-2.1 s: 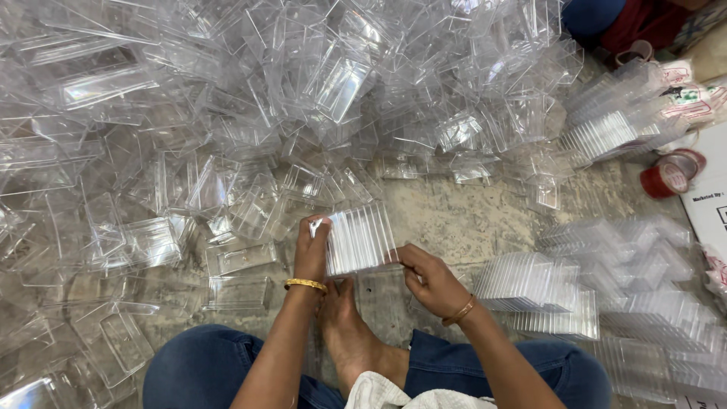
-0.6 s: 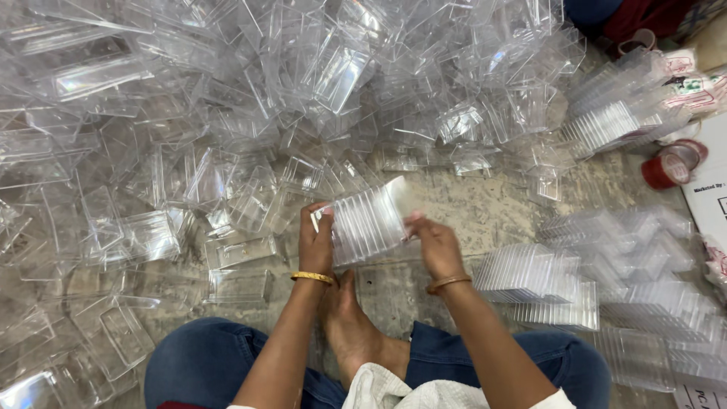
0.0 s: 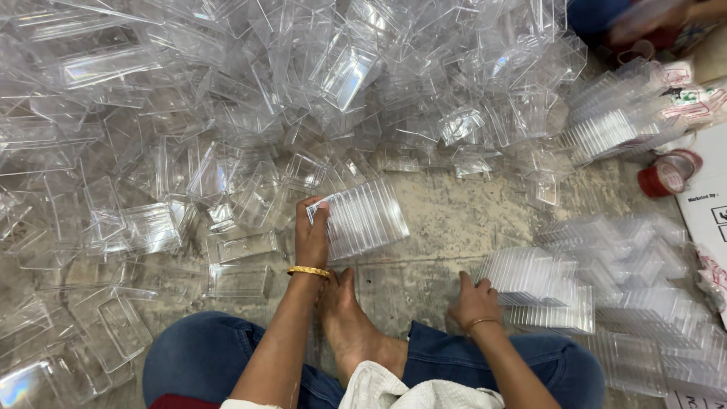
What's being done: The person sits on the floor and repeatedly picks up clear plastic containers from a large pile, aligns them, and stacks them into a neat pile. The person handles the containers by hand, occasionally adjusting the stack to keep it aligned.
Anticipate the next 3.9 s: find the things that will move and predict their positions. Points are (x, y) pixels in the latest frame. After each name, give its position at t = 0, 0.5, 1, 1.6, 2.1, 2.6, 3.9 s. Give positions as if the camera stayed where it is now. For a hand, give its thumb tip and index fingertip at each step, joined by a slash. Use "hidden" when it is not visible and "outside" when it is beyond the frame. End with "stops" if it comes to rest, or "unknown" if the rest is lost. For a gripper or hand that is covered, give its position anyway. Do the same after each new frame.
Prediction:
stack of clear plastic containers: (361, 220) (360, 223) (378, 227) (370, 220) (364, 208) (371, 198) (384, 201)
left hand: (323, 204)/(322, 202) (327, 208)/(325, 205) (335, 212)/(334, 208) (335, 205)/(318, 179) (333, 210)/(330, 191) (342, 216)/(316, 182) (350, 239)/(366, 196)
right hand: (451, 308)/(463, 272) (434, 195)/(439, 185) (410, 197)/(409, 178) (419, 223)/(409, 210) (413, 233)/(401, 203) (421, 224)/(424, 213) (418, 210)/(431, 182)

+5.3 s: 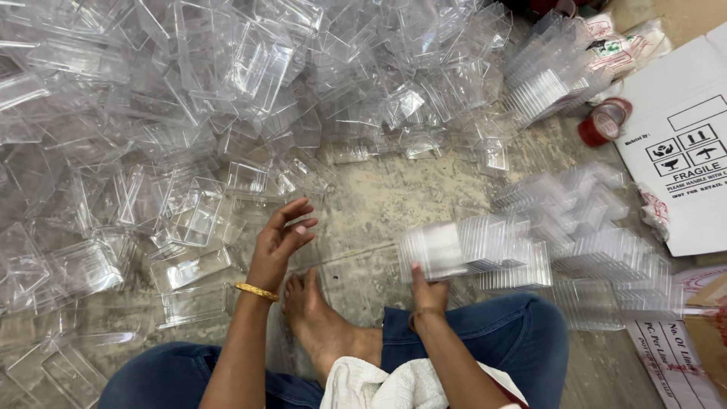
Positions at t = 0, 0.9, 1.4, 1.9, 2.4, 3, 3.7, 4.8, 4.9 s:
stack of clear plastic containers: (437, 250) (510, 206) (498, 203) stops
left hand: (305, 229)/(305, 201) (203, 232)/(187, 209) (239, 207)/(208, 186) (132, 230)/(109, 205) (55, 270)/outside (170, 238)/(73, 241) (197, 239)/(175, 248) (252, 221)/(258, 220) (247, 228)/(257, 226)
right hand: (413, 257)/(433, 255) (464, 218)/(487, 239) (403, 256)/(420, 232) (400, 258)/(415, 232) (396, 256)/(412, 228) (398, 253)/(414, 225) (399, 254)/(412, 227) (417, 231)/(422, 213) (402, 237)/(416, 215)

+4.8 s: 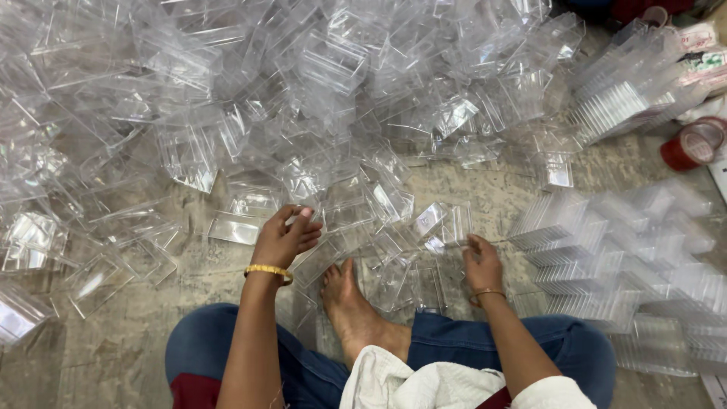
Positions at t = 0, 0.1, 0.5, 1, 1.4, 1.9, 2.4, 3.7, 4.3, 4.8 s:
stack of clear plastic containers: hidden hidden (344, 201) (333, 222) (338, 226) (341, 239) (330, 230) (297, 208) (310, 213) (315, 210)
clear plastic container: (457, 224) (457, 224) (438, 228) (416, 214) (300, 205) hidden hidden hidden hidden hidden
left hand: (305, 211)/(310, 212) (299, 217)/(308, 217) (328, 224)/(329, 209) (329, 230)/(324, 191) (333, 226)/(334, 195) (333, 216)/(336, 200) (305, 198)/(304, 185) (266, 195)/(267, 184) (275, 196)/(285, 183) (278, 197)/(286, 179)
right hand: (461, 241)/(467, 223) (444, 245)/(461, 224) (432, 263)/(461, 227) (449, 226)/(467, 192) (386, 221)/(388, 197) (357, 243)/(361, 222) (392, 165)/(392, 159) (353, 207)/(343, 174) (345, 187)/(339, 181) (342, 207)/(327, 196)

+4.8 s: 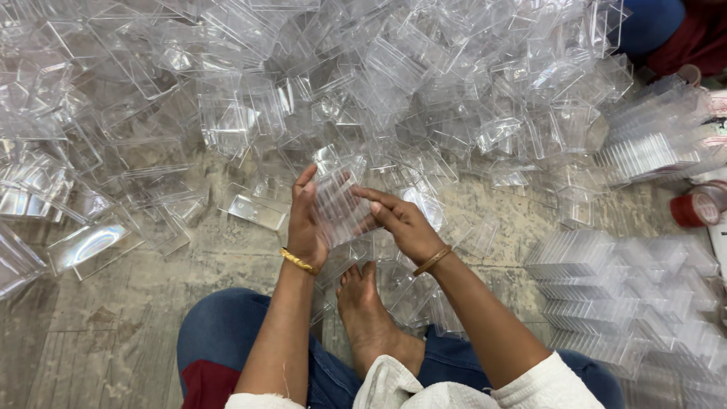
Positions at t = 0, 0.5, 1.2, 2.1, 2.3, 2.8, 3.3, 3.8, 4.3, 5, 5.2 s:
stack of clear plastic containers: (342, 204) (339, 203) (343, 205) (351, 203) (353, 206) (330, 193) (333, 193) (318, 198) (318, 192) (409, 208) (407, 192)
left hand: (310, 184)/(316, 166) (314, 186)/(325, 171) (313, 187)/(323, 175) (319, 186)/(325, 175) (321, 187)/(326, 176) (287, 180)/(312, 170) (290, 180)/(312, 165) (272, 183)/(302, 166) (269, 172)/(303, 153) (375, 184)/(379, 164) (382, 172)/(389, 154)
right hand: (373, 207)/(356, 192) (400, 176)/(402, 156) (378, 202)/(369, 189) (394, 190)/(381, 182) (393, 194)/(380, 185) (368, 215)/(371, 192) (410, 225)/(415, 207) (402, 238)/(415, 224) (461, 195)/(498, 166) (483, 208)/(453, 214) (461, 202)/(431, 188)

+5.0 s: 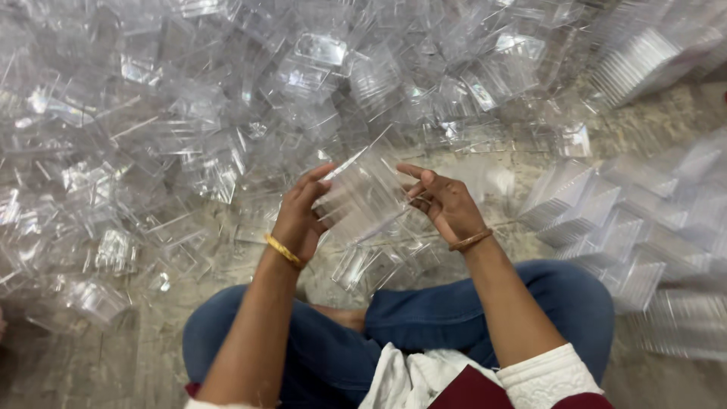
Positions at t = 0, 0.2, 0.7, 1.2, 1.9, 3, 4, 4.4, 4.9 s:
stack of clear plastic containers: (363, 195) (364, 180) (359, 212) (359, 184) (365, 197) (377, 225) (374, 226) (353, 218) (352, 232)
clear plastic container: hidden hidden (456, 201) (462, 207) (452, 182) hidden hidden hidden hidden
clear plastic container: hidden hidden hidden hidden hidden hidden hidden (441, 283) (415, 198)
left hand: (323, 184)/(330, 167) (334, 173)/(342, 156) (358, 195)/(359, 177) (348, 172)/(337, 153) (353, 182)/(347, 163) (373, 203)/(381, 185) (373, 203)/(377, 182) (351, 187)/(354, 174) (362, 199)/(372, 185)
right hand: (428, 175)/(411, 189) (412, 176)/(392, 172) (398, 202)/(385, 198) (457, 217)/(483, 191) (468, 200)/(468, 192) (420, 217)/(415, 209) (424, 206)/(419, 229) (421, 255)/(421, 252) (440, 198)/(440, 189)

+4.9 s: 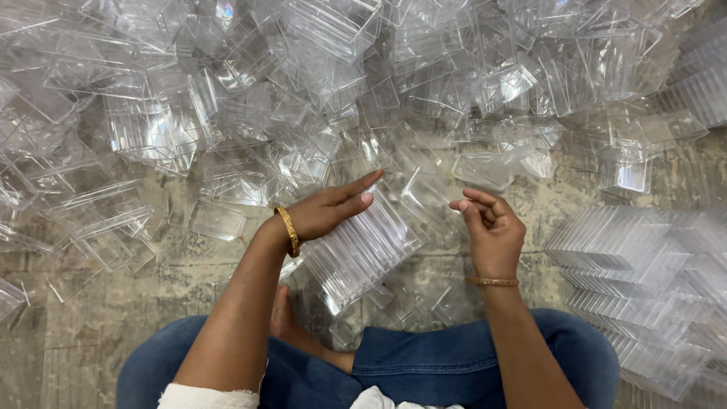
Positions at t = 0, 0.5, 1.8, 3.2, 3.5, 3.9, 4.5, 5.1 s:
stack of clear plastic containers: (358, 248) (380, 243) (442, 188) (574, 232) stops
small stack of clear plastic containers: hidden hidden hidden (389, 207) (376, 213) (347, 196) (375, 235) (377, 237)
clear plastic container: (432, 199) (425, 214) hidden hidden hidden hidden hidden hidden
left hand: (372, 198)/(382, 172) (382, 198)/(392, 170) (384, 194)/(387, 171) (380, 228)/(369, 190) (378, 194)/(376, 170) (347, 163)/(340, 152) (390, 204)/(390, 181) (380, 199)/(380, 185)
right hand: (462, 204)/(463, 192) (458, 207)/(455, 198) (452, 214)/(432, 219) (430, 225)/(428, 211) (401, 245)/(388, 223) (399, 280)/(399, 268) (422, 221)/(421, 199) (439, 218)/(441, 201)

